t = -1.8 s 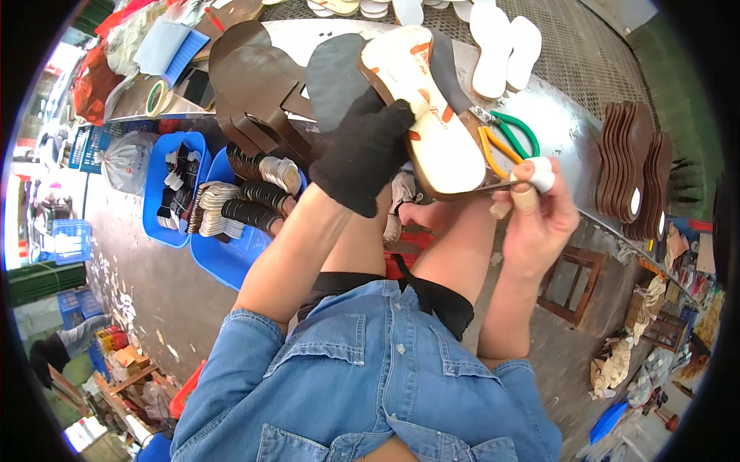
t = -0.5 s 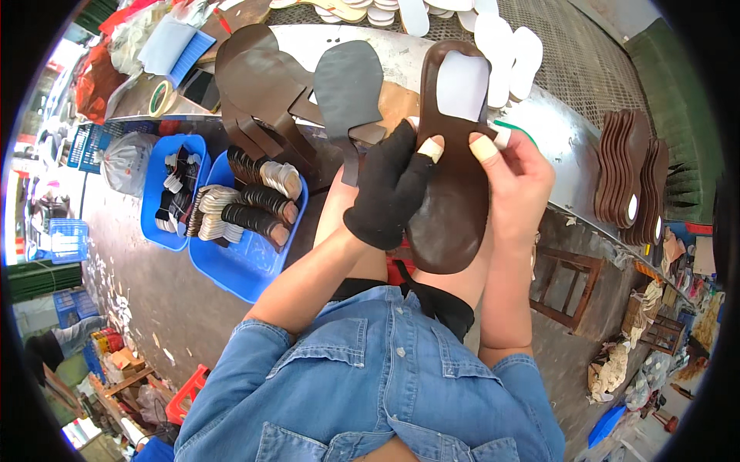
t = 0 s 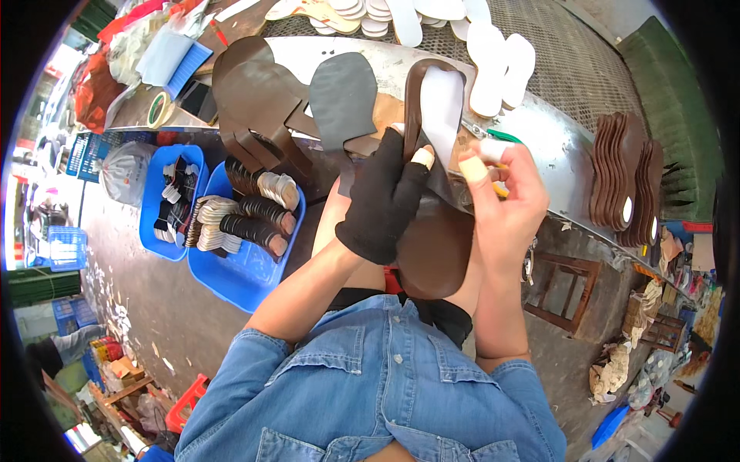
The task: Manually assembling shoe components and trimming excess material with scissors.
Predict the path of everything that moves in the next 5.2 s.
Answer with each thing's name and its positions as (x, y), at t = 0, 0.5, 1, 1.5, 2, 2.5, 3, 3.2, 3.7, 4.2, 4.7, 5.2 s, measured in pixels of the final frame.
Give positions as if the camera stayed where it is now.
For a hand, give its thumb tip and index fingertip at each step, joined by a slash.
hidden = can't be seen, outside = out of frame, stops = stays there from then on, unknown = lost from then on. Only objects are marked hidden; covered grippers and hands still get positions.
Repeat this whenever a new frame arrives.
insole wrapped in brown leather: (437, 185) (441, 190) (436, 197) (423, 203) (410, 210) (418, 184) (421, 180) (406, 208) (358, 247) (331, 249) (297, 228) (274, 239)
scissors with green and yellow handles: (493, 139) (493, 139) (493, 139) (493, 139) (493, 139) (493, 139) (493, 139) (493, 139) (493, 139) (493, 139) (478, 141) (484, 183)
left hand: (428, 152)/(421, 145) (430, 157)/(421, 154) (430, 176)/(423, 157) (400, 167)/(399, 157) (416, 150)/(408, 159) (406, 178)/(403, 173) (402, 179)/(399, 166) (410, 176)/(408, 168) (390, 182)/(422, 175) (377, 168)/(396, 156) (379, 221)/(379, 157) (342, 203)/(355, 175)
right hand: (458, 160)/(469, 156) (478, 141)/(484, 151) (479, 168)/(474, 169) (456, 177)/(463, 175) (448, 179)/(444, 176) (421, 213)/(431, 179) (417, 207)/(424, 181) (426, 212)/(425, 193) (453, 162)/(447, 177) (444, 177)/(422, 185) (472, 160)/(474, 145) (493, 206)/(499, 189)

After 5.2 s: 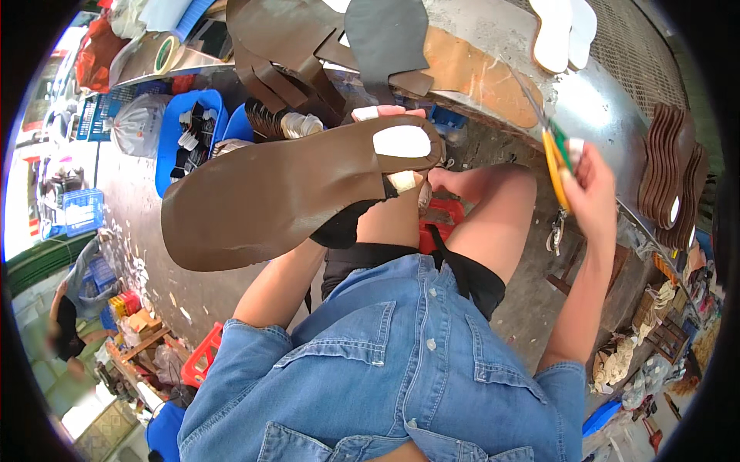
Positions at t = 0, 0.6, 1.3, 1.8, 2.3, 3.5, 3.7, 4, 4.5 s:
insole wrapped in brown leather: (301, 188) (317, 218) (303, 201) (300, 173) (311, 159) (363, 129) (364, 117) (357, 113) (463, 111)
scissors with green and yellow handles: (553, 144) (473, 232) (470, 240) (476, 239) (474, 243) (557, 110) (569, 119) stops
left hand: (393, 146)/(406, 113) (401, 195)/(417, 157) (365, 162)/(381, 150) (387, 206)/(395, 162) (387, 221)/(402, 172) (417, 162)/(466, 162) (444, 188)/(480, 150) (458, 145)/(491, 124) (467, 119)/(464, 93)
right hand: (555, 172)/(561, 153) (470, 255)/(493, 233) (465, 264)/(487, 240) (472, 262)/(490, 235) (469, 270)/(491, 240) (555, 144)/(563, 126) (497, 199)/(503, 164) (489, 180)/(489, 166) (514, 165)/(523, 133)

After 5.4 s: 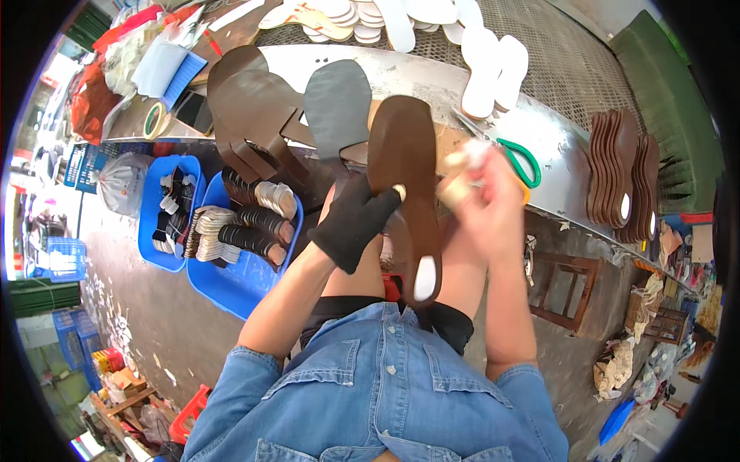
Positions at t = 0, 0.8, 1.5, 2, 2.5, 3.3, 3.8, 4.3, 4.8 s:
insole wrapped in brown leather: (408, 191) (453, 175) (419, 150) (401, 142) (420, 131) (414, 168) (432, 145) (436, 146) (433, 152)
left hand: (404, 196)/(406, 198) (451, 184)/(438, 191) (400, 142)/(402, 115) (382, 121)/(387, 97) (410, 129)/(410, 109) (408, 130)/(421, 127) (421, 189)/(404, 121) (420, 185)/(402, 124) (419, 188)/(405, 129)
right hand: (447, 178)/(462, 145) (482, 162)/(472, 138) (435, 200)/(425, 191) (441, 184)/(444, 163) (449, 166)/(459, 170) (418, 176)/(420, 174) (495, 164)/(506, 153) (483, 174)/(490, 158) (481, 183)/(488, 178)

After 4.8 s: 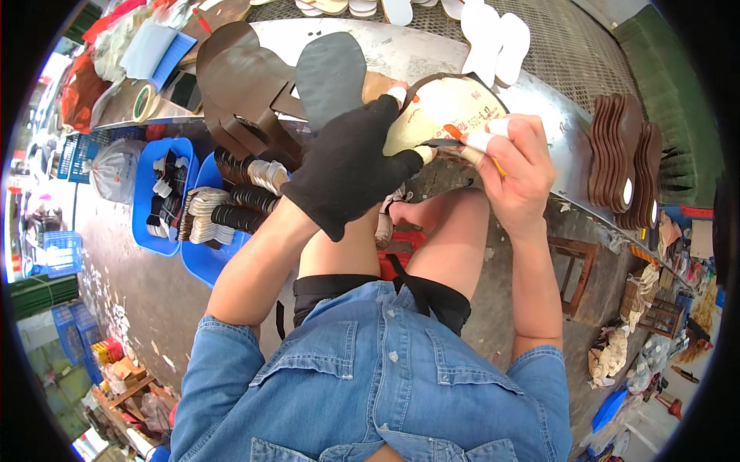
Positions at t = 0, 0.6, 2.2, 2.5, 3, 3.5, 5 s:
insole wrapped in brown leather: (430, 121) (405, 137) (390, 147) (407, 136) (410, 138) (379, 163) (626, 129)
left hand: (415, 158)/(401, 97) (401, 171)/(391, 115) (370, 105)/(391, 102) (383, 116)/(397, 101) (399, 136)/(396, 115) (384, 123)/(406, 116) (366, 135)/(374, 136)
right hand: (480, 155)/(489, 150) (455, 160)/(469, 154) (400, 153)/(402, 164) (458, 127)/(424, 137) (439, 110)/(425, 129) (389, 182)/(404, 152) (617, 153)/(633, 151)

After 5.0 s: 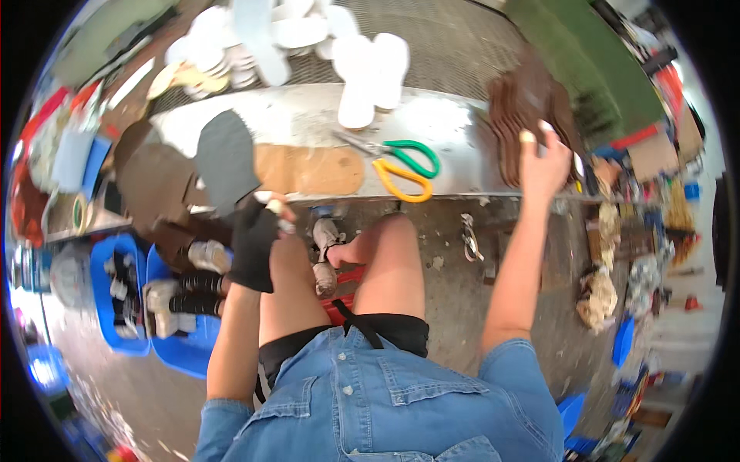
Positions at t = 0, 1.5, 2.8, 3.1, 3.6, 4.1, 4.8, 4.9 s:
insole wrapped in brown leather: (530, 110) (535, 129) stops
brown leather cover with grey backing: (227, 162) (286, 201) (303, 209) stops
brown leather cover with grey backing: hidden hidden (305, 211) (300, 209) (296, 203) (292, 200) (296, 206) (286, 197)
left hand: (277, 201)/(285, 199) (268, 194)/(278, 184) (306, 217)/(309, 213) (314, 225)/(314, 220) (317, 230)/(314, 222) (317, 237)/(315, 230) (326, 243)/(313, 234) (324, 238)/(313, 230)
right hand: (528, 136)/(545, 127) (377, 246)/(377, 236) (336, 226)/(335, 209) (336, 226)/(330, 209) (338, 225)/(331, 212) (339, 230)/(330, 217) (333, 223)/(327, 216) (337, 222)/(329, 213)

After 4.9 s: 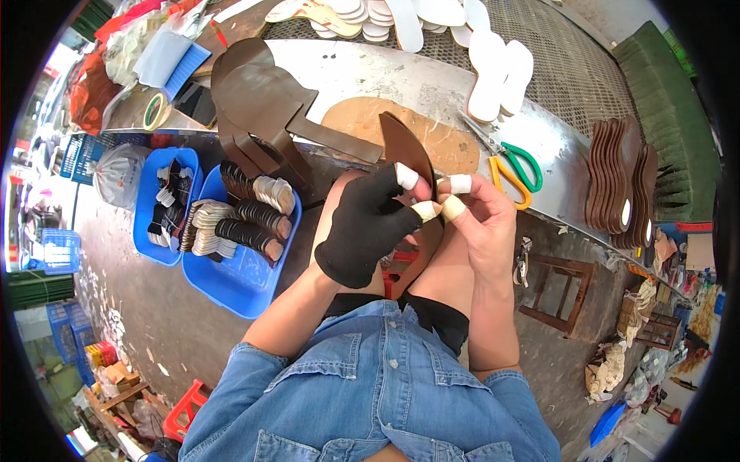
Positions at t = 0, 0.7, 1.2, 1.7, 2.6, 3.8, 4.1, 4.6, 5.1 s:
brown leather cover with grey backing: (425, 176) (472, 189) (583, 242) (495, 122) (442, 173) (437, 107) (428, 78) (411, 114) (465, 135)
brown leather cover with grey backing: (409, 159) (408, 176) (315, 83) (284, 86) (290, 102) stops
white insole with printed cream underside: (487, 76) (487, 76) (487, 76) (487, 76) (487, 76) (437, 184) (431, 163) (459, 125) (424, 130)
left hand: (431, 210)/(421, 200) (357, 164)/(373, 146) (294, 69)/(291, 59) (330, 87)/(318, 70) (406, 153)/(421, 153) (385, 125)/(409, 140) (400, 107)/(413, 99) (421, 161)/(437, 137) (406, 153)/(407, 129)
right hand: (446, 199)/(441, 188) (517, 183)/(512, 169) (630, 247)/(623, 234) (541, 137)/(544, 132) (481, 78)/(504, 65) (454, 208)/(451, 191) (443, 214)/(447, 190) (480, 182)/(457, 179) (466, 186)/(461, 177)

